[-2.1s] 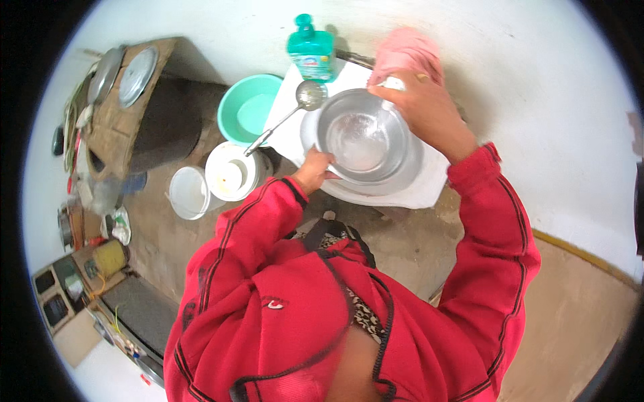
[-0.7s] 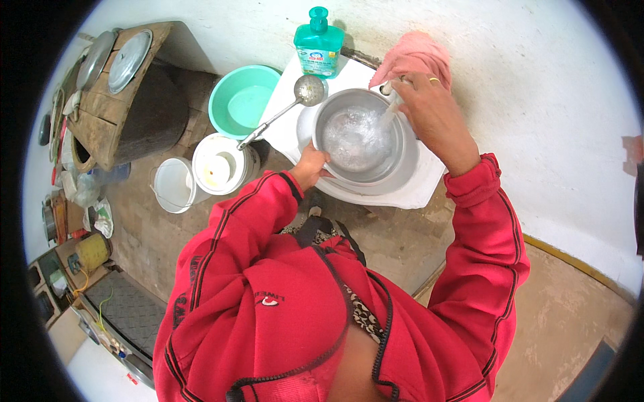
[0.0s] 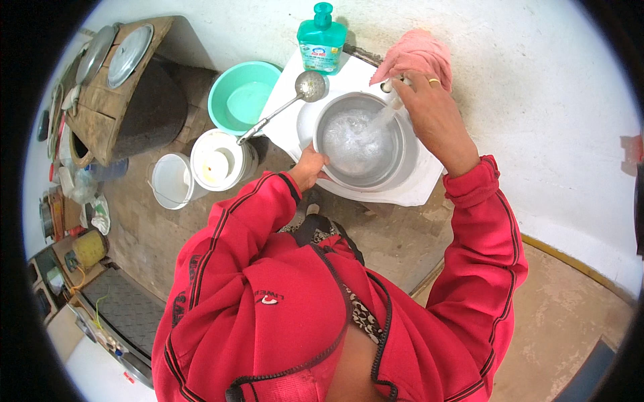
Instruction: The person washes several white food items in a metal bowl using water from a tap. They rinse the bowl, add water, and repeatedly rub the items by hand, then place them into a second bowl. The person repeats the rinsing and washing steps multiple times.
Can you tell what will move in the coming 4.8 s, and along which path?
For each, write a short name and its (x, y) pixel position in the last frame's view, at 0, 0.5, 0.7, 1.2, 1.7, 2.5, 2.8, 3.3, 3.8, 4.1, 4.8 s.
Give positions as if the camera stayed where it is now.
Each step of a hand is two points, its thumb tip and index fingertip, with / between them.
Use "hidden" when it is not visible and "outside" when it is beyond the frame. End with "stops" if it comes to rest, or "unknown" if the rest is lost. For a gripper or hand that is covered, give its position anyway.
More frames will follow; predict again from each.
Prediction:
small metal bowl: (360, 140) (360, 142) (360, 142) (359, 141) (360, 141) (361, 142) (362, 141) (363, 144) (358, 151) (303, 173) (147, 288)
left hand: (330, 161)/(327, 140) (330, 162)/(327, 141) (329, 162)/(327, 142) (329, 162)/(328, 144) (329, 163)/(327, 144) (330, 162)/(327, 144) (329, 165)/(329, 151) (331, 166)/(332, 143) (327, 176)/(327, 146) (283, 202)/(277, 176) (161, 313)/(154, 303)
right hand: (417, 102)/(397, 82) (415, 105)/(395, 86) (412, 108)/(394, 91) (411, 109)/(398, 92) (412, 108)/(397, 93) (416, 110)/(412, 81) (412, 109)/(391, 93) (410, 104)/(391, 82) (414, 93)/(409, 67) (395, 93)/(404, 72) (145, 265)/(149, 259)

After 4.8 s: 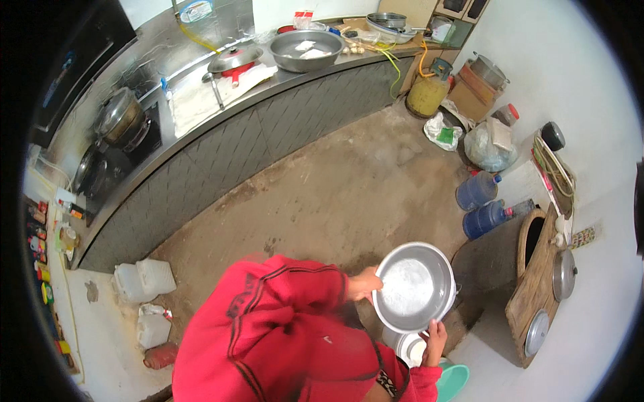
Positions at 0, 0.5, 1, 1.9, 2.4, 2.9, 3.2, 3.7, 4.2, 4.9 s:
small metal bowl: (413, 287) (378, 152) (378, 80) (349, 39) (328, 41) (323, 41) (318, 40) (315, 36) (316, 43) (316, 28)
left hand: (381, 289)/(391, 274) (351, 159)/(354, 151) (360, 78)/(358, 78) (338, 39)/(334, 42) (330, 38)/(326, 39) (322, 40)/(318, 40) (320, 41)/(316, 41) (316, 41)/(313, 42) (297, 51)/(293, 53) (283, 64)/(275, 60)
right hand: (434, 322)/(431, 320) (403, 171)/(401, 173) (401, 92)/(400, 93) (369, 39)/(367, 40) (347, 39)/(345, 40) (340, 39)/(339, 40) (336, 38)/(335, 38) (331, 35)/(332, 36) (333, 43)/(333, 44) (324, 26)/(322, 27)

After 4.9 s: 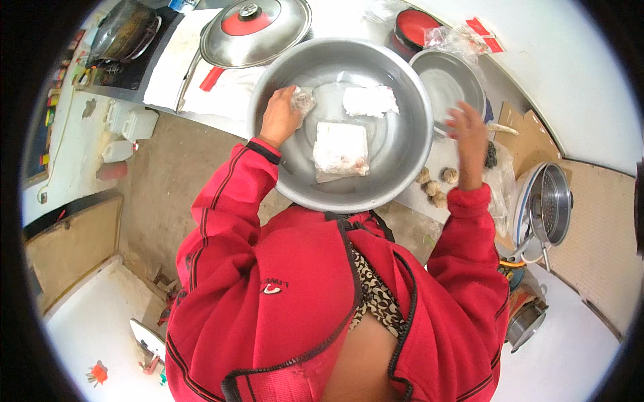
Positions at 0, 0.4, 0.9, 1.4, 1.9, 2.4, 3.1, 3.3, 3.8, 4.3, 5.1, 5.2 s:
small piece of white fatty meat: (301, 100) (304, 97) (318, 104) (340, 113) (351, 106) (322, 100) (329, 85) (327, 80) (319, 91) (317, 96) (324, 85) (323, 86)
left hand: (294, 109)/(294, 87) (307, 119)/(313, 94) (320, 105)/(320, 94) (332, 103)/(341, 101) (348, 107)/(351, 100) (317, 107)/(306, 91) (324, 86)/(328, 77) (326, 86)/(326, 79) (313, 85)/(315, 82) (304, 97)/(294, 91) (329, 85)/(323, 77) (328, 84)/(322, 78)
right hand: (453, 115)/(455, 106) (337, 143)/(344, 120) (362, 114)/(359, 115) (333, 114)/(345, 90) (347, 96)/(358, 93) (326, 103)/(338, 96) (328, 86)/(342, 76) (323, 75)/(335, 76) (329, 75)/(329, 89) (335, 96)/(330, 84) (335, 77)/(324, 86) (336, 76)/(324, 87)

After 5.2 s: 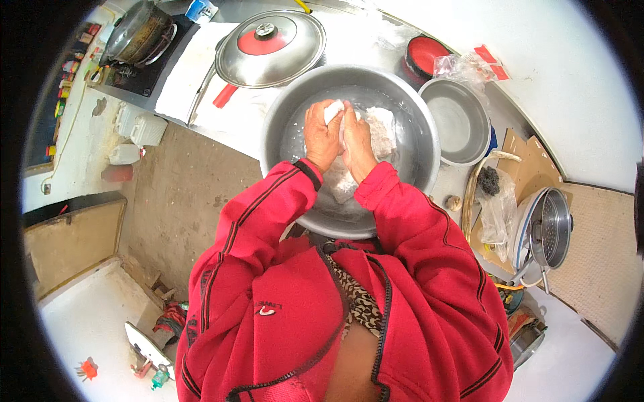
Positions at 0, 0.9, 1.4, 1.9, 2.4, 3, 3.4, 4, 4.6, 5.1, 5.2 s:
small piece of white fatty meat: (335, 113) (329, 106) (327, 121) (343, 123) (359, 124) (361, 127) (366, 119) (345, 145) (347, 156) (350, 135) (360, 145)
left hand: (340, 111)/(334, 104) (310, 103)/(311, 101) (314, 109)/(323, 114) (337, 124)/(339, 106) (359, 137)/(358, 117) (361, 141)/(361, 119) (376, 136)/(367, 107) (356, 149)/(349, 132) (356, 160)/(344, 145) (343, 139)/(344, 119) (345, 150)/(345, 127)
right hand: (347, 104)/(335, 113) (336, 102)/(339, 97) (328, 125)/(323, 117) (369, 99)/(360, 98) (363, 100)/(362, 103) (368, 109)/(364, 108) (375, 90)/(364, 99) (368, 118)/(341, 121) (348, 139)/(337, 143) (377, 140)/(365, 129) (387, 152)/(379, 129)

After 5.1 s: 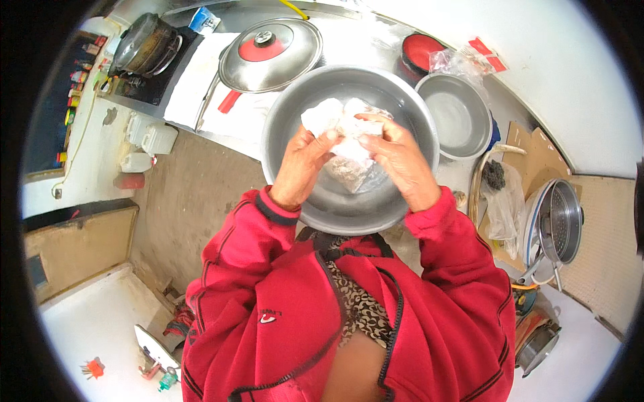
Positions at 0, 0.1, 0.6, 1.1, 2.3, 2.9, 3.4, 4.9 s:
small piece of white fatty meat: (342, 129) (350, 136) (386, 318) (392, 232) (359, 157) (372, 314) (400, 135) (451, 110)
left hand: (334, 132)/(336, 114) (334, 141)/(335, 121) (328, 323)/(328, 277) (329, 235)/(331, 179) (367, 173)/(352, 131) (354, 337)/(336, 278) (374, 159)/(368, 116) (344, 110)/(340, 106)
right hand: (367, 131)/(357, 123) (376, 141)/(368, 121) (447, 315)/(465, 297) (459, 211)/(428, 178) (390, 117)/(367, 129) (514, 271)/(389, 291) (428, 121)/(418, 109) (362, 133)/(370, 104)

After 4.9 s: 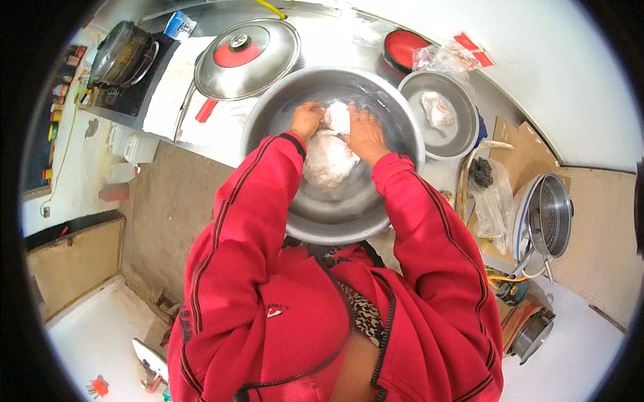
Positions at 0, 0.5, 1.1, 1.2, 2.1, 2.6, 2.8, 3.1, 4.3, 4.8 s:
oblong piece of white fatty meat: (338, 118) (333, 111) (315, 125) (312, 125) (328, 130) (314, 119) (324, 112) (327, 123) (327, 120) (310, 127)
left hand: (325, 112)/(320, 107) (327, 114)/(327, 109) (312, 116)/(318, 109) (306, 115)/(317, 109) (317, 121)/(330, 115) (320, 126)/(299, 110) (331, 127)/(298, 98) (334, 129)/(311, 108) (324, 123)/(330, 113) (308, 117)/(310, 113)
right hand: (344, 135)/(351, 105) (337, 113)/(340, 103) (349, 111)/(349, 119) (369, 103)/(369, 109) (339, 100)/(335, 95) (339, 110)/(336, 104) (328, 120)/(347, 97) (332, 117)/(337, 102) (310, 129)/(309, 106) (355, 107)/(348, 105)

